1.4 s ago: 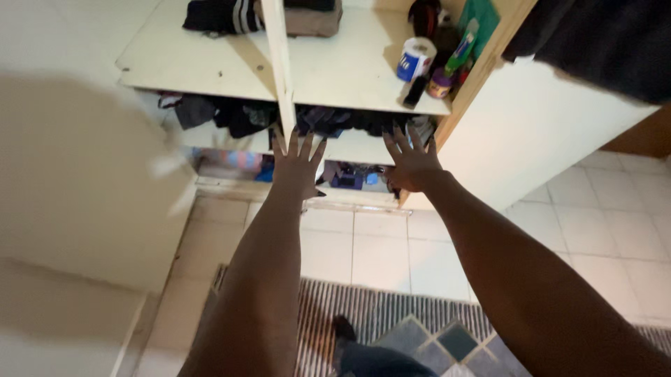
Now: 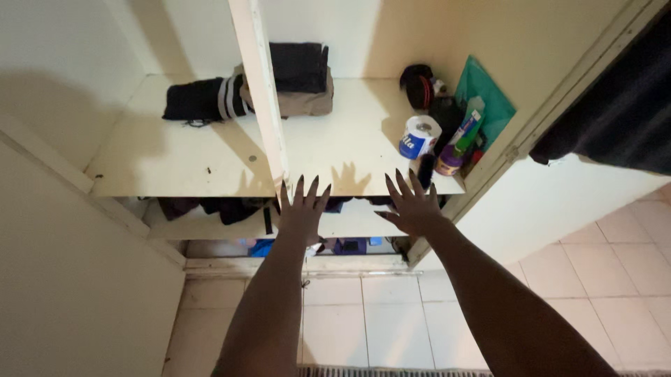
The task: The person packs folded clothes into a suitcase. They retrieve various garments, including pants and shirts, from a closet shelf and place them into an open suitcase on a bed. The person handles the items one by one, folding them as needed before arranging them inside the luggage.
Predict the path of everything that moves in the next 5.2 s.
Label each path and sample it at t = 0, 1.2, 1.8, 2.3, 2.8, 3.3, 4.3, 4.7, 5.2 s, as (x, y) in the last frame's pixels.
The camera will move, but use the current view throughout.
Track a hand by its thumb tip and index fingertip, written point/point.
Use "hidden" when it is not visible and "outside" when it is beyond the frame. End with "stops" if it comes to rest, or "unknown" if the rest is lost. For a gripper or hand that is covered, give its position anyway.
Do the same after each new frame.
folded dark gray pants: (298, 67) (298, 67) (298, 67) (298, 67) (298, 67) (298, 67) (305, 76) stops
left hand: (323, 242)/(329, 187) (261, 233)/(269, 185) (199, 248)/(180, 195) (183, 191)/(165, 141) (184, 163)/(172, 115) (200, 129)/(204, 88) (217, 114)/(232, 81) (222, 128)/(230, 91) (219, 120)/(224, 85)
right hand: (385, 216)/(388, 179) (303, 215)/(297, 171) (227, 210)/(213, 173) (203, 156)/(200, 123) (216, 134)/(220, 105) (271, 105)/(293, 112) (307, 85)/(304, 92) (307, 85)/(305, 86) (308, 93)/(311, 89)

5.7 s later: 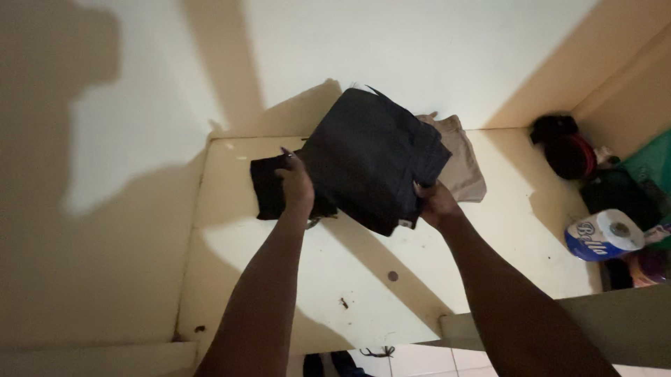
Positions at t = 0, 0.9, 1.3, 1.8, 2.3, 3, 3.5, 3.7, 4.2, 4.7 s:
folded dark gray pants: (372, 159) (354, 258) (353, 302) outside outside outside outside hidden hidden hidden
left hand: (294, 150)/(278, 168) (307, 246)/(293, 243) (299, 294)/(278, 289) (296, 364)/(270, 354) outside outside outside outside unknown
right hand: (415, 186)/(411, 167) (406, 241)/(396, 234) (405, 270)/(395, 262) (426, 354)/(412, 331) outside outside outside unknown

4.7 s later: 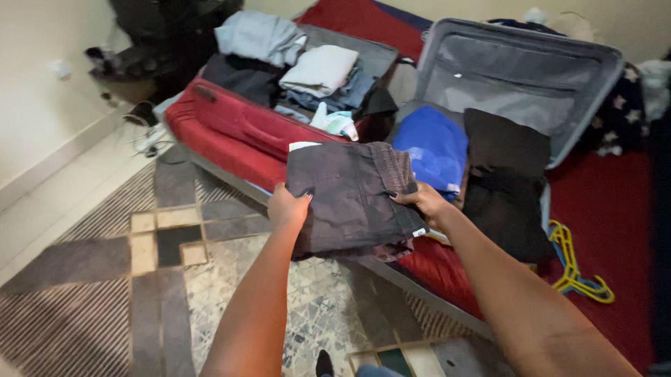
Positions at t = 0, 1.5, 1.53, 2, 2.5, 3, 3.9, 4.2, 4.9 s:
folded dark gray pants: (352, 197) (387, 109) (385, 108) (356, 58) (331, 47) (328, 56) (322, 39) stops
left hand: (310, 194)/(285, 185) (354, 105)/(338, 99) (353, 102)/(336, 95) (328, 51)/(313, 37) (311, 39)/(303, 22) (321, 65)/(321, 51) (314, 56)/(319, 27) (312, 51)/(320, 22) (361, 71)/(378, 46)
right hand: (395, 198)/(390, 191) (420, 123)/(416, 122) (418, 120)/(414, 120) (388, 73)/(386, 74) (359, 64)/(358, 69) (360, 76)/(383, 61) (340, 75)/(362, 47) (345, 77)/(363, 52) (406, 144)/(435, 120)

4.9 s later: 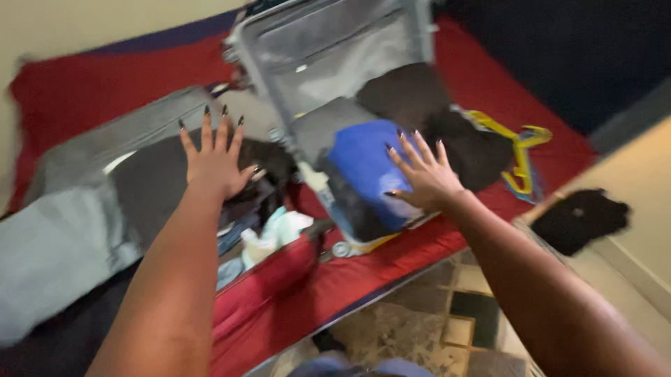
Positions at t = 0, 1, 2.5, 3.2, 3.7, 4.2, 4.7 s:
left hand: (254, 168)/(240, 126) (602, 295)/(638, 260) outside outside outside outside unknown
right hand: (393, 194)/(393, 148) outside outside outside outside unknown

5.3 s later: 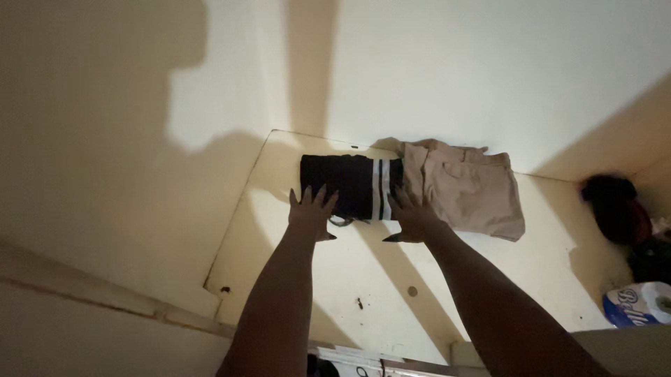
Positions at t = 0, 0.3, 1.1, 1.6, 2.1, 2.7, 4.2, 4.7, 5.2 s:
folded black garment with white stripes: (351, 187) (351, 187) (351, 182) (350, 174) (342, 157) (355, 175) (368, 331) outside outside
left hand: (336, 239)/(336, 189) (332, 227)/(335, 178) (328, 203)/(333, 160) (319, 199)/(319, 156) (316, 162)/(285, 153) (318, 161)/(316, 170) (333, 302)/(322, 291) outside outside
right hand: (387, 242)/(390, 193) (384, 199)/(408, 177) (385, 198)/(384, 201) (382, 185)/(379, 187) (390, 165)/(384, 160) (418, 160)/(400, 162) (438, 330)/(423, 319) outside outside

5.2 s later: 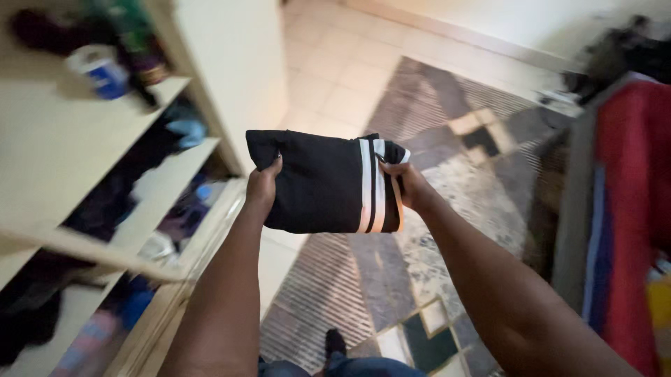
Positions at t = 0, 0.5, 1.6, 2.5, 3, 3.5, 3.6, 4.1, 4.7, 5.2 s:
folded black garment with white stripes: (327, 183) (482, 190) outside outside outside outside outside outside outside outside
left hand: (280, 158)/(283, 166) (459, 147)/(450, 155) outside/(654, 171) outside outside outside outside outside outside outside
right hand: (382, 166)/(374, 165) (548, 206)/(534, 200) outside outside outside outside outside outside outside outside

